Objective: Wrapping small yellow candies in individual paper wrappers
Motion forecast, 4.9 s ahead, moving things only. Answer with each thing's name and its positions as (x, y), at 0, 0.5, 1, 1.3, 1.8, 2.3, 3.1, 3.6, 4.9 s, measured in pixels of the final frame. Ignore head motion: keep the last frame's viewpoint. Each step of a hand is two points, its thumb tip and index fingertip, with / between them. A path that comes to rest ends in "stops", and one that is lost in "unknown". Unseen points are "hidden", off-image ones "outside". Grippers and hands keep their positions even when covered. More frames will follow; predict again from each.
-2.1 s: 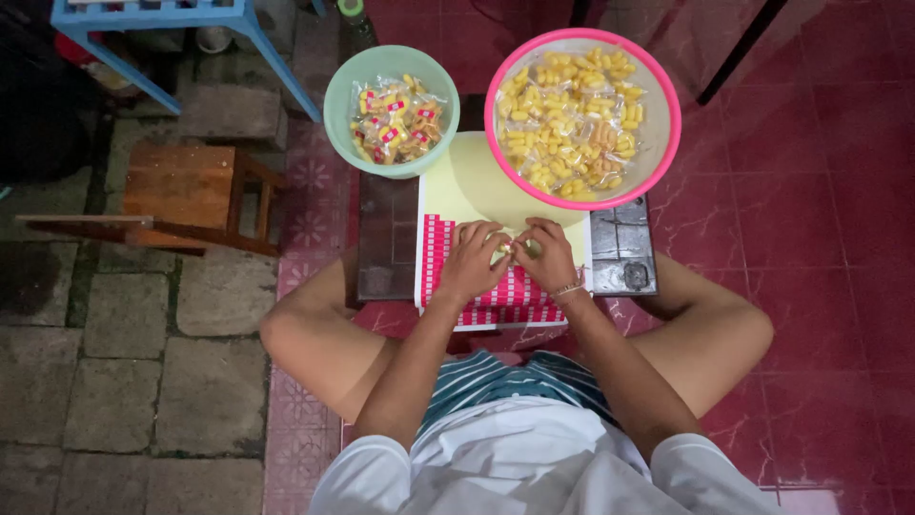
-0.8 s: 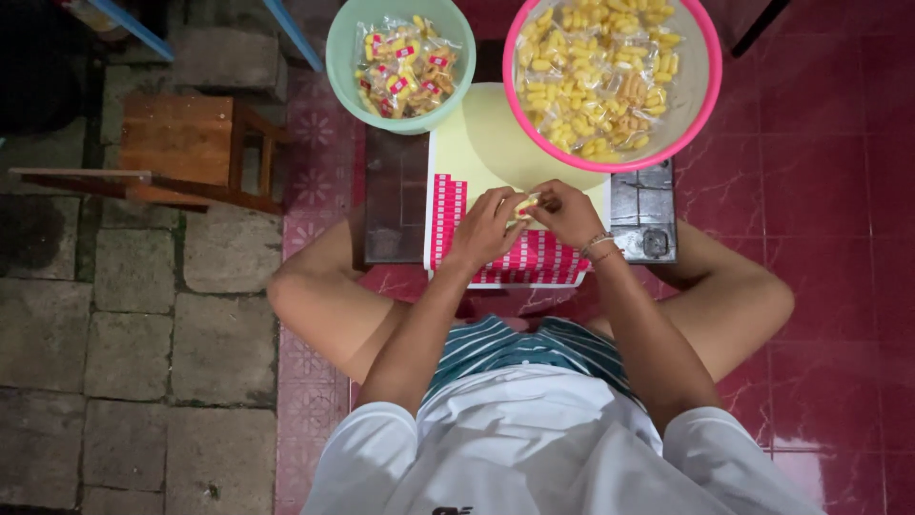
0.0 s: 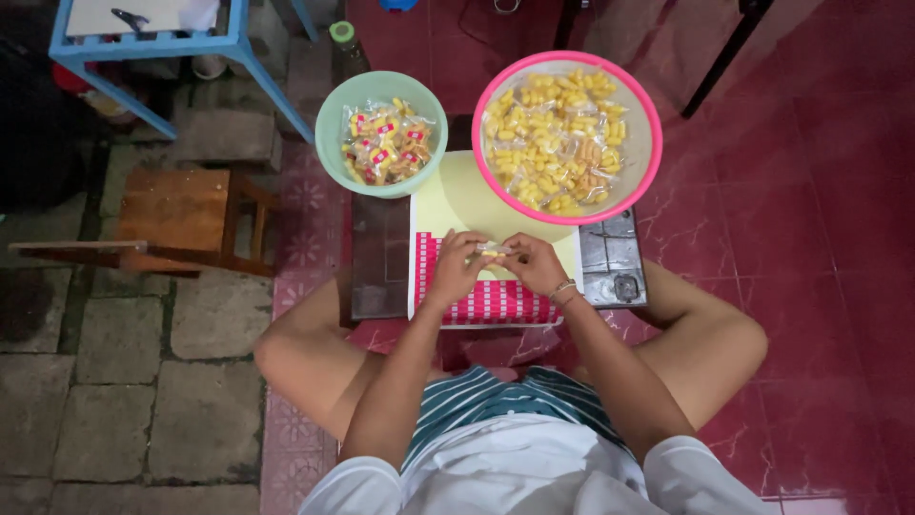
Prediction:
clear packet of yellow candies: (493, 253) (494, 254) (494, 255) (495, 256) (496, 256) (495, 253) (473, 217) hidden hidden
clear packet of orange candies: (588, 150) (588, 150) (588, 150) (588, 150) (588, 150) (588, 150) (588, 150) (588, 150) (533, 227)
left hand: (495, 257)/(486, 256) (496, 257)/(485, 255) (494, 261)/(484, 260) (490, 260)/(484, 259) (487, 260)/(483, 258) (484, 261)/(485, 256) (473, 220)/(465, 219) (374, 144)/(351, 122) (424, 253)/(424, 241)
right hand: (499, 259)/(500, 245) (499, 263)/(498, 248) (501, 259)/(500, 247) (502, 259)/(500, 247) (504, 254)/(502, 245) (506, 254)/(503, 244) (520, 239)/(513, 232) (497, 273)/(489, 256) (548, 240)/(542, 225)

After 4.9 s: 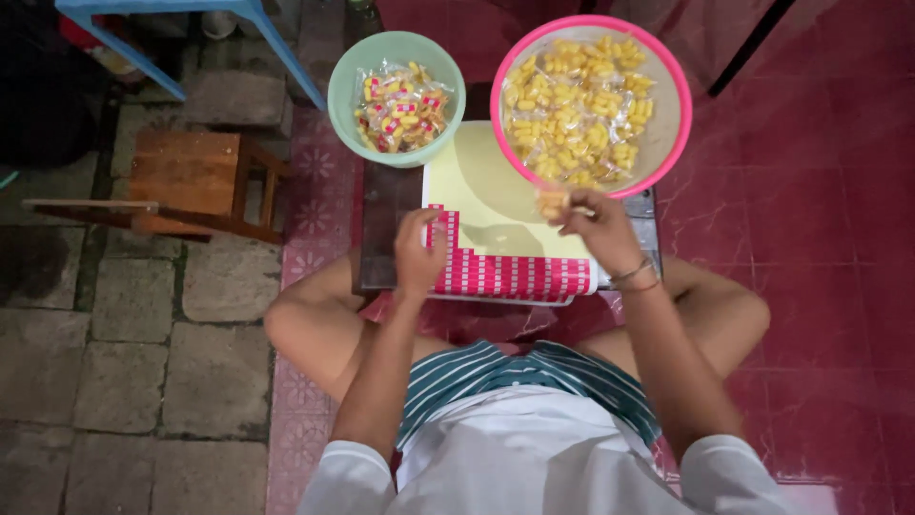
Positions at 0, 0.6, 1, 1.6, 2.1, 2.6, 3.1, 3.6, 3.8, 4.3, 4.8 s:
clear packet of orange candies: (552, 203) (529, 223) stops
left hand: (438, 225)/(439, 213) (457, 247)/(465, 233) (468, 260)/(475, 248) (469, 258)/(474, 252) (473, 256)/(475, 252) (473, 251)/(472, 250) (472, 253)/(470, 253) (469, 266)/(461, 254) (467, 262)/(456, 254) (470, 261)/(463, 248) (508, 247)/(517, 228)
right hand: (567, 218)/(561, 202) (557, 240)/(566, 213) (573, 254)/(577, 233) (575, 253)/(578, 235) (576, 253)/(579, 235) (575, 253)/(579, 236) (576, 253)/(579, 236) (574, 255)/(577, 237) (574, 256)/(577, 237) (580, 250)/(578, 238) (519, 246)/(537, 222)

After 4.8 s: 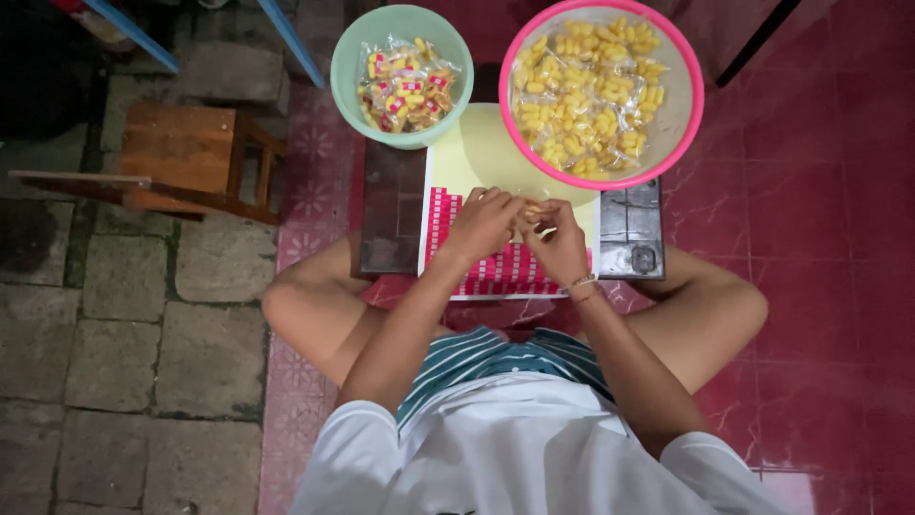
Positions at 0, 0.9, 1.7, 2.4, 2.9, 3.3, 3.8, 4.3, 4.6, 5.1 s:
left hand: (512, 230)/(521, 210) (503, 211)/(501, 200) (524, 219)/(527, 201) (524, 219)/(527, 199) stops
right hand: (523, 229)/(542, 205) (544, 205)/(550, 198) (541, 204)/(545, 195) (541, 204)/(546, 196) (541, 203)/(546, 195) (540, 204)/(546, 195) (542, 202)/(546, 194) (539, 203)/(547, 197) stops

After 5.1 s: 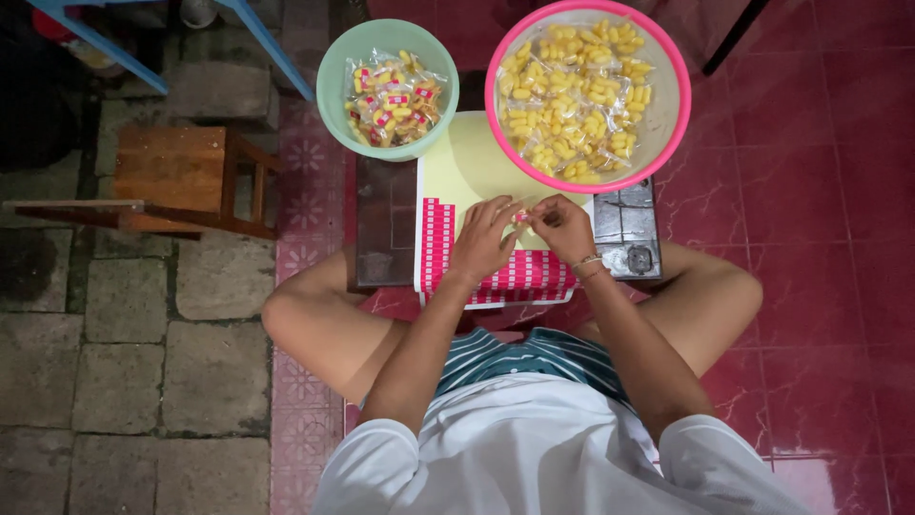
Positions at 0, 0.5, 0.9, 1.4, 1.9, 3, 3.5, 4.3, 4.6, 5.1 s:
clear packet of orange candies: (522, 219) (525, 216) (515, 217) (510, 208) (412, 113) hidden hidden hidden hidden hidden
clear packet of yellow candies: hidden hidden hidden hidden hidden hidden (602, 141) (537, 207) stops
left hand: (516, 234)/(523, 205) (513, 231)/(526, 209) (506, 226)/(505, 200) (511, 211)/(504, 211) (410, 123)/(406, 124) (386, 101)/(372, 85) (449, 136)/(439, 112) (457, 223)/(450, 195) (453, 221)/(449, 197) (429, 211)/(434, 189)
right hand: (529, 218)/(536, 208) (524, 222)/(533, 212) (518, 219)/(529, 206) (513, 218)/(524, 190) (529, 221)/(525, 204) (602, 157)/(612, 126) (615, 144)/(601, 133) (554, 221)/(550, 201) (577, 212)/(576, 207) (559, 248)/(555, 231)

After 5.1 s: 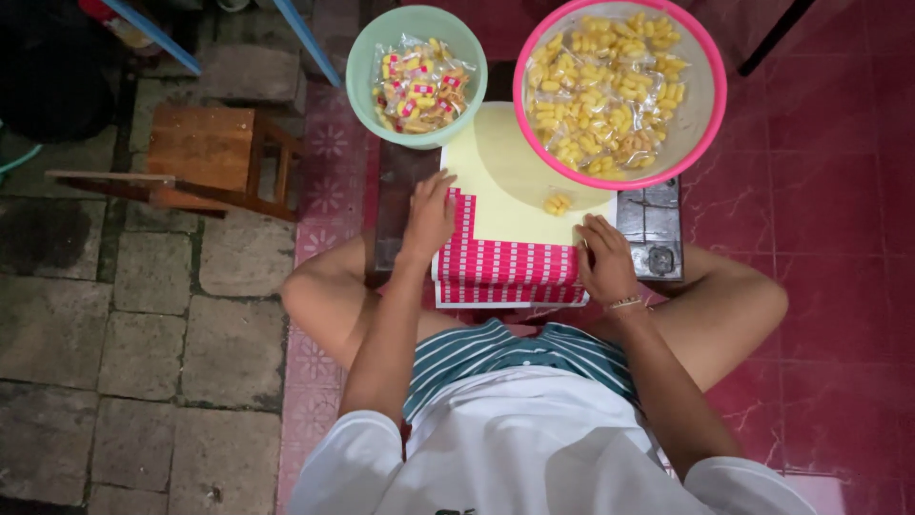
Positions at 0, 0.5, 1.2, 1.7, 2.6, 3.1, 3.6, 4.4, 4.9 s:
clear packet of yellow candies: (558, 203) (558, 203) (558, 203) (558, 203) (558, 203) (558, 203) (555, 205) (535, 206) (532, 204)
small pink label sticker: hidden hidden hidden (452, 194) (558, 218) (579, 208) (570, 205) (535, 209) (533, 206)
left hand: (450, 200)/(456, 178) (457, 199)/(468, 185) (453, 202)/(455, 191) (455, 197)/(456, 190) (541, 216)/(548, 208) (526, 216)/(520, 215) (555, 207)/(550, 199) (523, 209)/(515, 174) (525, 211)/(523, 174)
right hand: (578, 244)/(575, 227) (581, 244)/(577, 226) (579, 243)/(577, 227) (578, 243)/(575, 227) (541, 221)/(546, 219) (591, 212)/(585, 213) (581, 206)/(579, 207) (541, 215)/(544, 206) (546, 216)/(543, 205)

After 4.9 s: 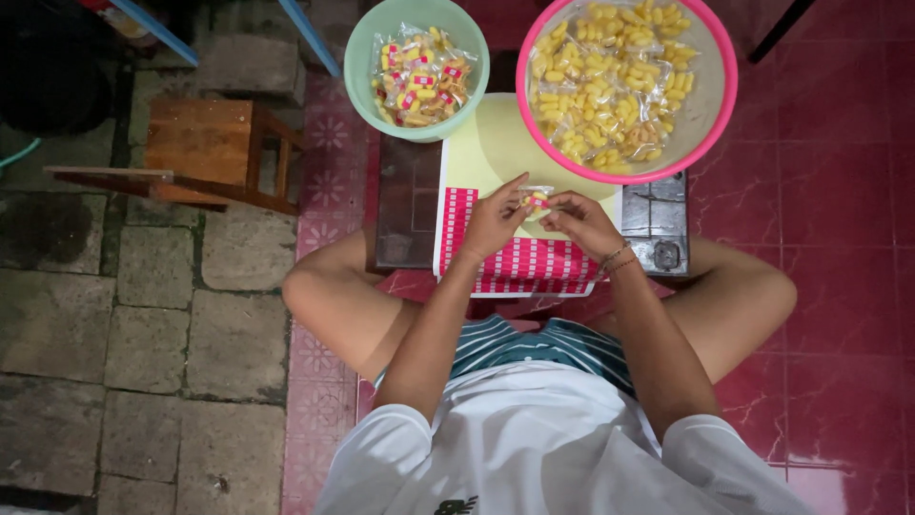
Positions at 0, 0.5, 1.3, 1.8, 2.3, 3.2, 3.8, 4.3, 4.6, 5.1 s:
left hand: (528, 209)/(525, 171) (526, 211)/(524, 170) (538, 213)/(538, 184) (537, 212)/(537, 189) (536, 212)/(538, 188) (536, 210)/(538, 189) (534, 210)/(537, 189) (529, 205)/(538, 190) (524, 207)/(518, 169) (523, 204)/(516, 169)

